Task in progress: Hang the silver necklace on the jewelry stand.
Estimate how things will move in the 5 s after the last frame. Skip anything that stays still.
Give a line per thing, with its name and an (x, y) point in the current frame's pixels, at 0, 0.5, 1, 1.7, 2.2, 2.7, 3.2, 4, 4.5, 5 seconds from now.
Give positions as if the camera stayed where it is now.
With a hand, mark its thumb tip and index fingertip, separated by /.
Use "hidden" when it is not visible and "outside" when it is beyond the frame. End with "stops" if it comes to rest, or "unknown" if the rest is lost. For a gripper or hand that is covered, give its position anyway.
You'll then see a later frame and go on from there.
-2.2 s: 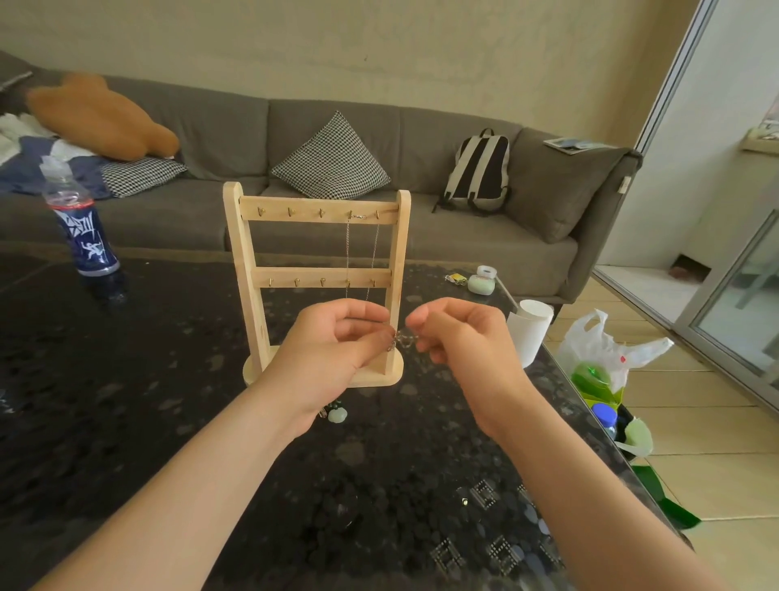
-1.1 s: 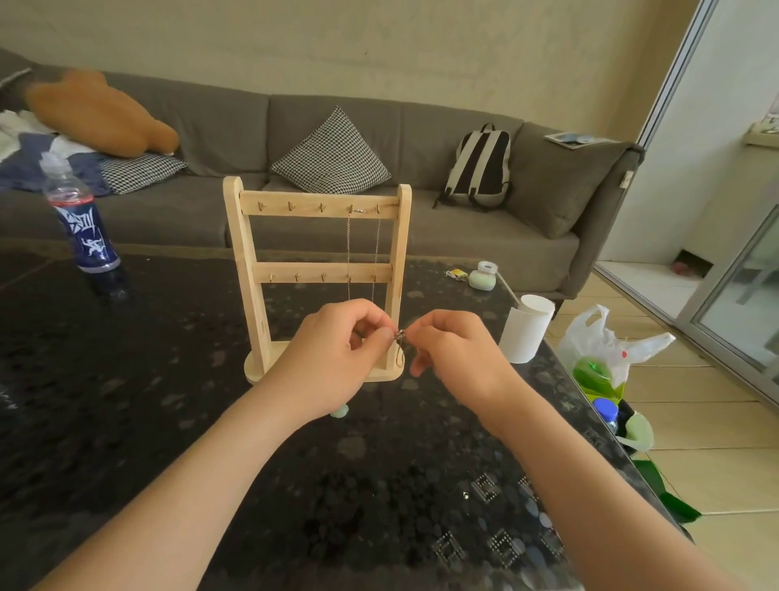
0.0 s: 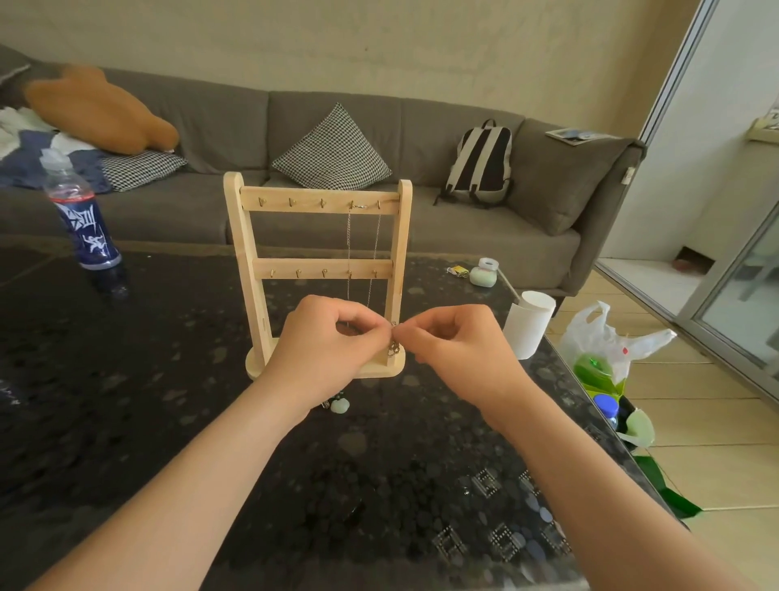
silver chain necklace: (394, 342) (394, 335) (390, 340) (405, 346) (402, 324) (404, 322) (391, 334) (397, 322) (400, 330) (388, 345)
left hand: (389, 328)/(395, 330) (386, 318)/(392, 331) (382, 312)/(392, 327) (403, 327)/(400, 346) (394, 319)/(401, 322) (387, 323)/(396, 323) (386, 321)/(391, 348) (397, 322)/(406, 323) (392, 317)/(402, 324) (388, 316)/(391, 335)
right hand: (399, 323)/(396, 339) (401, 324)/(393, 347) (397, 318)/(389, 340) (411, 322)/(413, 339) (413, 300)/(405, 298) (427, 302)/(423, 307) (402, 324)/(394, 328) (413, 316)/(402, 325) (415, 329)/(411, 347) (409, 325)/(403, 322)

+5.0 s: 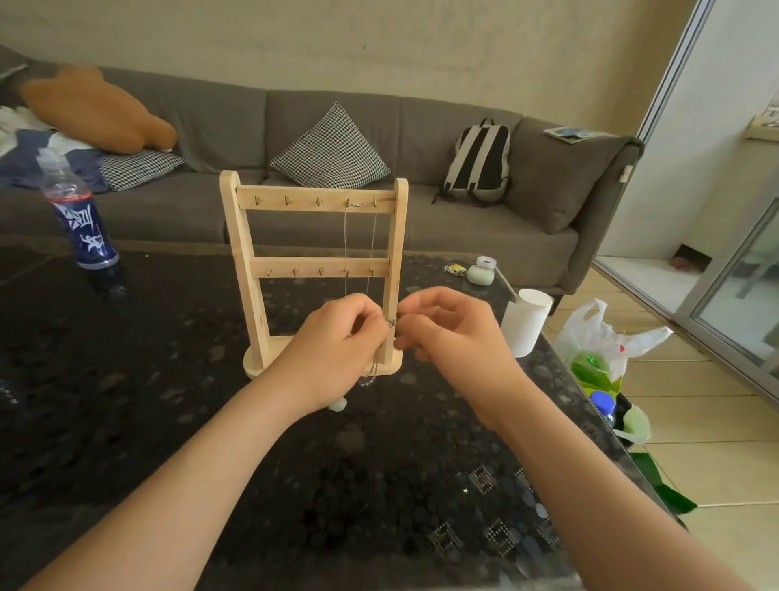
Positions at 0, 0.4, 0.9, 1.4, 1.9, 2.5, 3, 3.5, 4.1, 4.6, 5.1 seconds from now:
silver chain necklace: (385, 342) (382, 346) (383, 363) (390, 348) (398, 318) (389, 323) (388, 343) (395, 343) (399, 358) (392, 391) (407, 374)
left hand: (384, 313)/(388, 332) (376, 317)/(386, 340) (381, 326)/(370, 374) (380, 336)/(388, 354) (369, 288)/(354, 317) (368, 313)/(379, 310) (387, 323)/(390, 330) (390, 314)/(394, 336) (396, 331)/(399, 333) (402, 358)/(386, 371) (407, 345)/(414, 349)
right hand: (405, 322)/(399, 319) (393, 327)/(385, 327) (390, 333)/(380, 335) (404, 324)/(394, 334) (417, 310)/(402, 332) (404, 305)/(392, 328) (398, 314)/(394, 336) (405, 323)/(404, 356) (410, 336)/(404, 348) (406, 349)/(401, 376) (415, 337)/(407, 346)

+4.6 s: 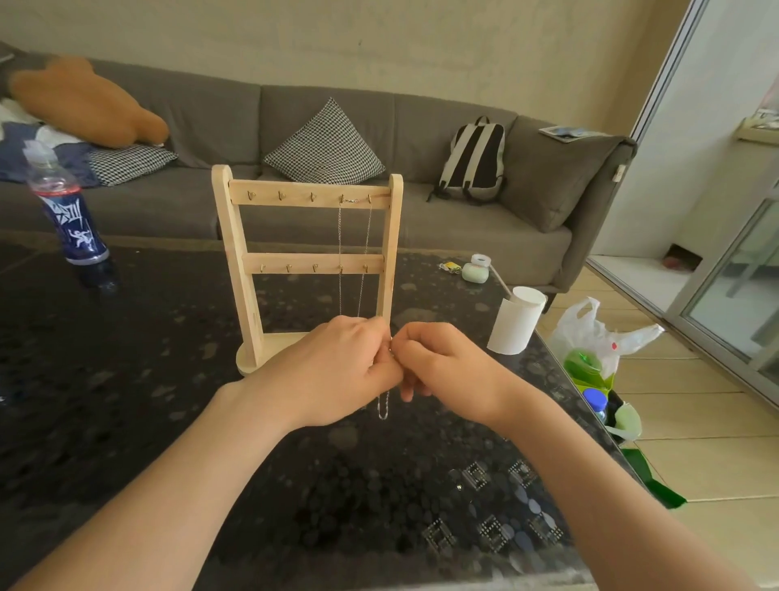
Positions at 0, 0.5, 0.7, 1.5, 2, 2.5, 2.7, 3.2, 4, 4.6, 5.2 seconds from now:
silver chain necklace: (386, 388) (401, 371) (398, 363) (399, 365) (407, 360) (407, 356) (407, 354) (410, 360) (400, 358) (411, 342) (398, 331)
left hand: (396, 355)/(380, 368) (401, 342)/(408, 346) (401, 335)/(403, 339) (398, 329)/(408, 342) (409, 335)/(413, 337) (401, 330)/(401, 358) (403, 315)/(390, 352) (406, 324)/(411, 334) (403, 319)/(410, 331) (412, 337)/(408, 356) (396, 305)/(406, 333)
right hand: (400, 345)/(395, 373) (409, 334)/(401, 342) (408, 327)/(402, 341) (408, 337)/(403, 328) (414, 345)/(414, 348) (429, 346)/(436, 356) (421, 348)/(430, 361) (420, 333)/(412, 344) (415, 334)/(411, 340) (421, 336)/(417, 357) (408, 321)/(408, 338)

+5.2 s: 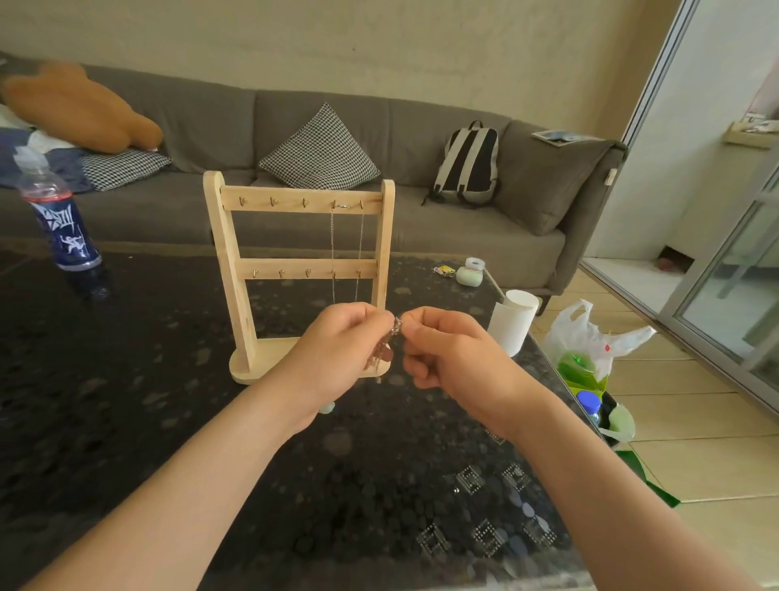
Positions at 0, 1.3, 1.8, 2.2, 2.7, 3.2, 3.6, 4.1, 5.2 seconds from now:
silver chain necklace: (391, 336) (385, 383) (396, 349) (400, 339) (395, 350) (386, 334) (385, 346) (388, 342) (391, 351)
left hand: (388, 311)/(399, 338) (394, 329)/(401, 344) (387, 317)/(399, 333) (394, 319)/(404, 342) (390, 318)/(402, 336) (378, 321)/(385, 318) (380, 328)/(389, 328) (381, 335)/(398, 331) (393, 326)/(399, 323)
right hand: (400, 326)/(401, 343) (401, 326)/(409, 367) (401, 327)/(413, 364) (416, 327)/(420, 341) (416, 311)/(406, 319) (416, 329)/(395, 317) (399, 339)/(390, 329) (413, 319)/(402, 328) (411, 328)/(400, 334)

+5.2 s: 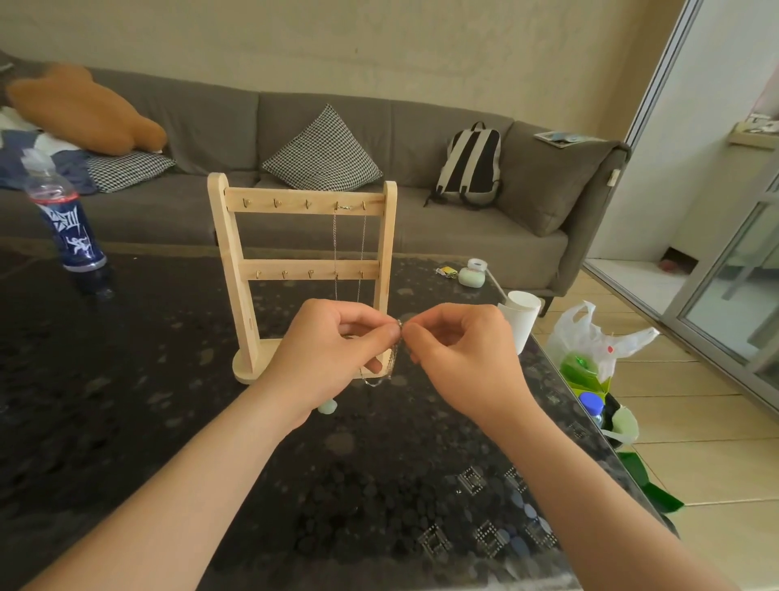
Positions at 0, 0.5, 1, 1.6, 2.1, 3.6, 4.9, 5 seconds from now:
silver chain necklace: (393, 351) (397, 336) (394, 342) (390, 348) (394, 337) (392, 327) (389, 328) (388, 334)
left hand: (394, 326)/(400, 323) (393, 327)/(397, 334) (389, 324)/(401, 328) (396, 325)/(399, 331) (390, 328)/(395, 335) (379, 300)/(389, 326) (387, 321)/(385, 322) (381, 319)/(381, 318)
right hand: (413, 328)/(402, 335) (415, 332)/(409, 346) (400, 328)/(397, 345) (409, 330)/(397, 336) (406, 326)/(400, 342) (402, 331)/(411, 315) (396, 324)/(391, 328) (396, 330)/(392, 340)

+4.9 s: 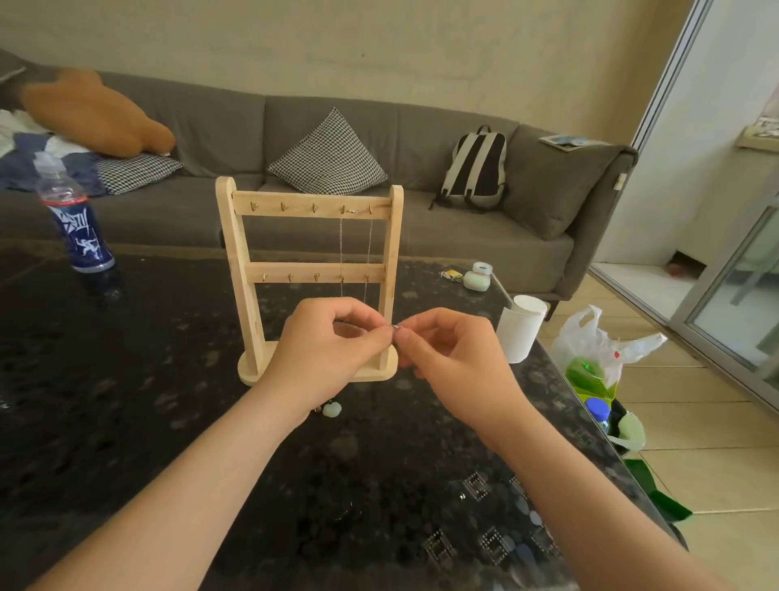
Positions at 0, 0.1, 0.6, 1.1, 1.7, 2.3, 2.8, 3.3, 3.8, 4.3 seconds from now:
silver chain necklace: (394, 333) (393, 339) (387, 328) (379, 326) (373, 324) (376, 333) (378, 338) (396, 339) (424, 364) (407, 353)
left hand: (392, 326)/(390, 326) (386, 323)/(387, 322) (361, 324)/(362, 319) (346, 312)/(354, 315) (363, 319)/(350, 321) (367, 328)/(362, 333) (384, 349)/(366, 332) (394, 364)/(373, 347) (394, 340)/(403, 328) (402, 354)/(405, 348)
right hand: (401, 329)/(396, 332) (402, 334)/(397, 344) (420, 327)/(401, 332) (411, 320)/(395, 328) (398, 308)/(378, 321) (415, 321)/(385, 330) (387, 344)/(384, 337) (420, 329)/(412, 347) (424, 316)/(414, 329) (428, 308)/(417, 322)

